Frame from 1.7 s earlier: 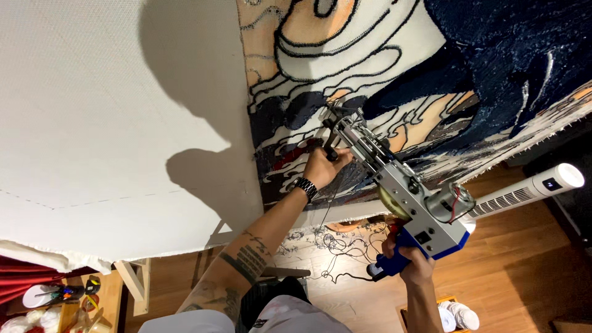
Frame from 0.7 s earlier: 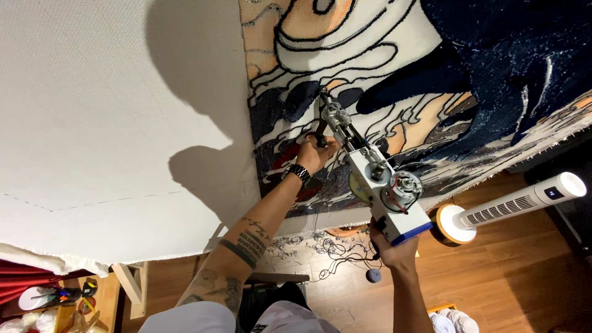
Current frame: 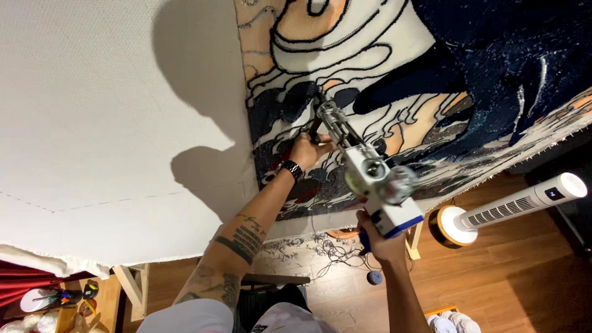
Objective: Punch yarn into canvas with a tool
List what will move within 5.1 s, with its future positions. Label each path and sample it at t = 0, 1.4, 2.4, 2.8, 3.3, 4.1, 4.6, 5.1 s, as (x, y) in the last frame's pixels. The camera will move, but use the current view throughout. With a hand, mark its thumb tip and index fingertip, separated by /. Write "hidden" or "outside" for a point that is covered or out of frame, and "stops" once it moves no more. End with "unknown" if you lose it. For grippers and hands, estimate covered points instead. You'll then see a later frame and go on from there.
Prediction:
silver and blue tufting gun: (370, 175) (391, 170) (408, 189) (415, 194) (407, 191) (394, 174) (389, 170) (398, 172)
left hand: (333, 135)/(336, 137) (328, 136)/(321, 135) (360, 162)/(363, 163) (366, 167)/(366, 166) (357, 174)/(357, 170) (354, 155)/(350, 149) (351, 147)/(346, 140) (356, 150)/(348, 143)
right hand: (351, 207)/(360, 216) (383, 222)/(383, 206) (404, 251)/(399, 224) (413, 254)/(403, 226) (405, 250)/(396, 224) (391, 232)/(383, 209) (386, 225)/(381, 206) (394, 231)/(390, 204)

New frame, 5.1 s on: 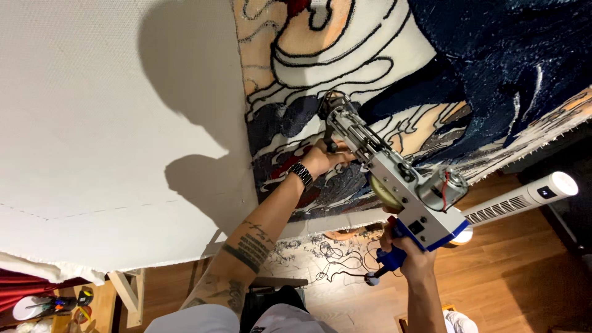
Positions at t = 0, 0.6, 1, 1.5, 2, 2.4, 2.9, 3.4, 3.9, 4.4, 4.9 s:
silver and blue tufting gun: (397, 179) (411, 198) (417, 200) (407, 195) (404, 191) (393, 177) (397, 173) (401, 176) (413, 196) (412, 198) (404, 191)
left hand: (353, 157)/(345, 150) (353, 160)/(356, 161) (364, 171)/(357, 170) (355, 175)/(350, 172) (352, 171)/(354, 160) (355, 154)/(349, 152) (355, 150)/(347, 145) (358, 146)/(353, 144) (359, 163)/(360, 162) (362, 172)/(359, 172) (357, 169)/(350, 171)
right hand: (395, 240)/(390, 213) (411, 260)/(401, 234) (418, 263)/(408, 237) (411, 258)/(399, 231) (409, 254)/(399, 227) (392, 237)/(386, 213) (391, 231)/(388, 211) (399, 238)/(391, 209) (415, 260)/(407, 233) (416, 263)/(404, 234) (409, 254)/(400, 226)

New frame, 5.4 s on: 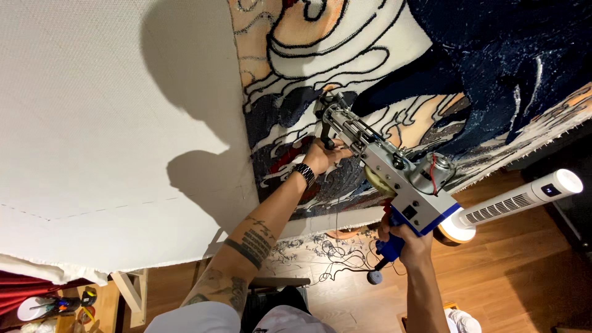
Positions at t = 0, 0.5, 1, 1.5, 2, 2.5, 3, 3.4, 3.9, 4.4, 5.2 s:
silver and blue tufting gun: (389, 171) (393, 168) (405, 170) (415, 191) (417, 195) (407, 189) (397, 176) (383, 170) (387, 171) (385, 172) (381, 189)
left hand: (350, 151)/(345, 147) (355, 146)/(346, 138) (344, 136)/(346, 132) (357, 151)/(358, 153) (347, 161)/(351, 147) (352, 164)/(347, 163) (348, 154)/(345, 152) (342, 143)/(343, 138) (343, 147)/(344, 142) (339, 148)/(340, 144) (322, 153)/(331, 151)
right hand: (390, 231)/(384, 208) (395, 226)/(388, 204) (402, 233)/(396, 211) (420, 253)/(407, 222) (422, 258)/(410, 229) (415, 252)/(401, 225) (400, 236)/(392, 210) (381, 212)/(377, 205) (385, 218)/(383, 205) (383, 224)/(380, 212) (376, 239)/(379, 227)

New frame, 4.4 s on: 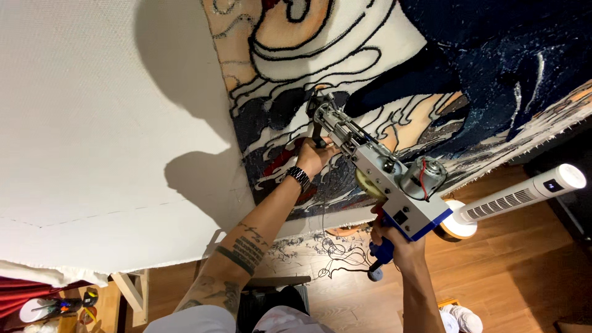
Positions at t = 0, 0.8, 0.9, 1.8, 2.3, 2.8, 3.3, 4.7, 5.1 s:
silver and blue tufting gun: (381, 174) (378, 190) (382, 194) (388, 194) (384, 185) (375, 173) (379, 175) (390, 192) (390, 188)
left hand: (335, 148)/(337, 144) (319, 153)/(328, 151) (321, 158)/(337, 156) (336, 167)/(319, 164) (339, 158)/(318, 165) (323, 140)/(326, 139) (323, 143)/(328, 139) (329, 158)/(337, 156) (327, 158)/(329, 155)
right hand: (378, 229)/(374, 216) (371, 242)/(374, 230) (376, 245)/(379, 233) (387, 250)/(384, 227) (385, 241)/(382, 214) (369, 229)/(367, 211) (378, 232)/(377, 209) (391, 255)/(385, 228) (391, 249)/(391, 219)

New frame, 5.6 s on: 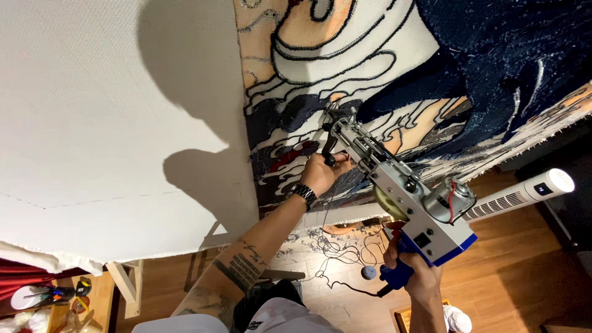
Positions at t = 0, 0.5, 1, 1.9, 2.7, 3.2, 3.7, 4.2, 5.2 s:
silver and blue tufting gun: (401, 193) (398, 190) (391, 182) (384, 181) (401, 205) (398, 186) (390, 182) (390, 179) (394, 189)
left hand: (331, 160)/(329, 158) (334, 156)/(333, 156) (342, 153)/(334, 151) (326, 146)/(327, 142) (334, 91)/(324, 95) (316, 92)/(319, 92) (315, 90)/(319, 89) (315, 93)/(318, 91) (336, 152)/(338, 168)
right hand: (402, 254)/(402, 227) (400, 251)/(395, 223) (391, 241)/(386, 216) (378, 230)/(376, 215) (404, 261)/(404, 249) (397, 242)/(392, 220) (390, 234)/(386, 215) (392, 232)/(390, 211) (395, 243)/(391, 222)

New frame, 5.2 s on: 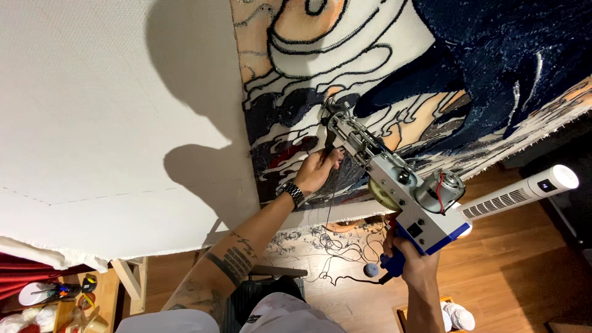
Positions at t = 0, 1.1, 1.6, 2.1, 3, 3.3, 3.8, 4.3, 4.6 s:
silver and blue tufting gun: (395, 185) (370, 176) (375, 176) (362, 183) (371, 165) (379, 171) (412, 196) (420, 202) (425, 205)
left hand: (337, 149)/(340, 165) (315, 137)/(309, 155) (321, 139)/(306, 157) (316, 147)/(299, 156) (321, 126)/(301, 138) (337, 140)/(323, 140) (366, 156)/(357, 156) (364, 166)/(360, 143) (333, 114)/(329, 105)
right hand: (395, 239)/(391, 218) (357, 217)/(358, 228) (364, 227)/(368, 210) (353, 238)/(358, 218) (360, 223)/(365, 203) (369, 231)/(372, 210) (407, 260)/(412, 226) (413, 263)/(414, 234) (416, 265)/(418, 239)

